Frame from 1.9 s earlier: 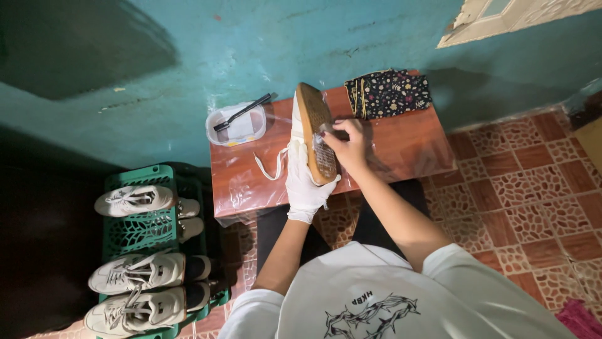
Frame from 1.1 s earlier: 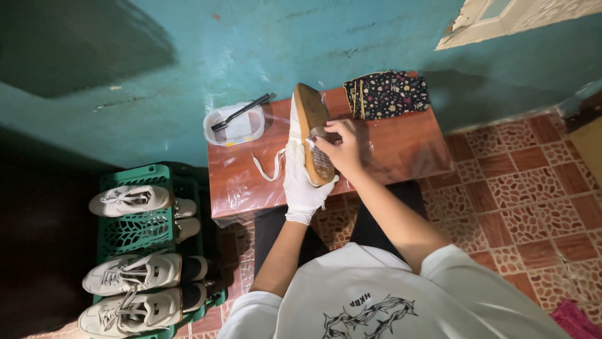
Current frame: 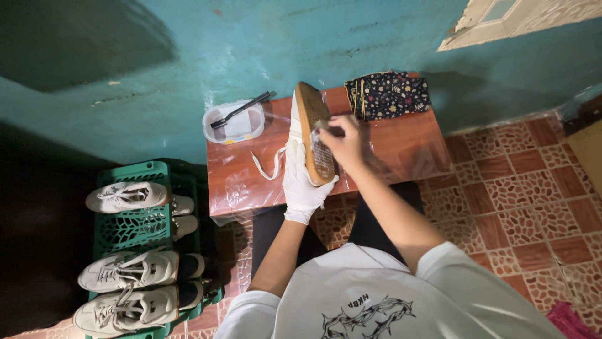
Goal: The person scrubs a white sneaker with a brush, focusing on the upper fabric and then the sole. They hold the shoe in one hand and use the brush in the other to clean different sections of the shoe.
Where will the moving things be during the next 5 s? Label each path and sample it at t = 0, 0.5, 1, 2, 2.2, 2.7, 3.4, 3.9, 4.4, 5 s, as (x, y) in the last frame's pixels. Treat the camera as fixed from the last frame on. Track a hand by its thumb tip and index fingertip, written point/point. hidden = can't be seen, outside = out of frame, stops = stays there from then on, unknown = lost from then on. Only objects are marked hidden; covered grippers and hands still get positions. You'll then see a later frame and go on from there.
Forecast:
small scrubbing brush: (322, 127) (322, 119) (316, 116) (321, 126) (324, 130) (318, 141) (325, 140) (324, 138) (322, 139) (322, 152)
right hand: (320, 128)/(329, 123) (319, 124)/(329, 119) (314, 118)/(323, 113) (321, 127)/(330, 124) (323, 133)/(331, 128) (317, 145)/(326, 139) (325, 140)/(332, 136) (322, 140)/(331, 136) (320, 139)/(329, 136) (320, 154)/(330, 149)

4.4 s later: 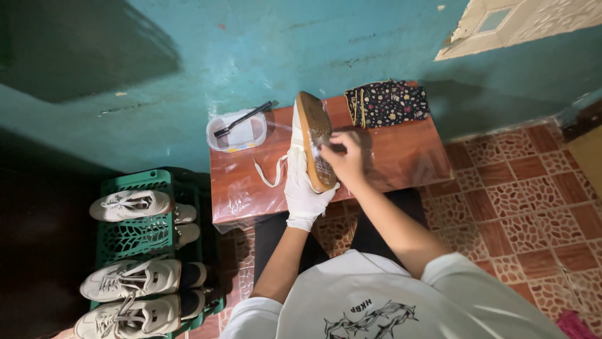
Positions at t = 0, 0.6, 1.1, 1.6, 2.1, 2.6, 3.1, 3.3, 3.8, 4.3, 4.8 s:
small scrubbing brush: (323, 145) (323, 158) (329, 151) (325, 158) (325, 158) (329, 154) stops
right hand: (321, 146)/(330, 142) (321, 160)/(330, 155) (326, 153)/(334, 148) (322, 157)/(330, 152) (322, 161)/(332, 156) (324, 155)/(335, 151) (322, 153)/(331, 149) (319, 157)/(329, 151) (318, 156)/(329, 151) (327, 151)/(335, 147) (326, 153)/(334, 150)

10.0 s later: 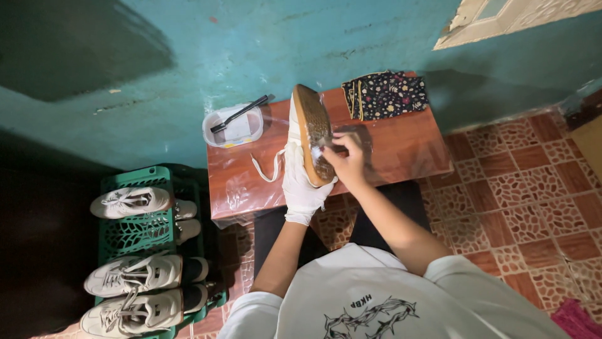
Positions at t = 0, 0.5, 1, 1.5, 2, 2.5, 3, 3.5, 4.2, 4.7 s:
right hand: (322, 146)/(331, 142) (318, 150)/(329, 144) (321, 144)/(330, 140) (324, 146)/(331, 142) (317, 159)/(327, 153) (324, 150)/(333, 145) (323, 151)/(331, 147) (319, 155)/(328, 150) stops

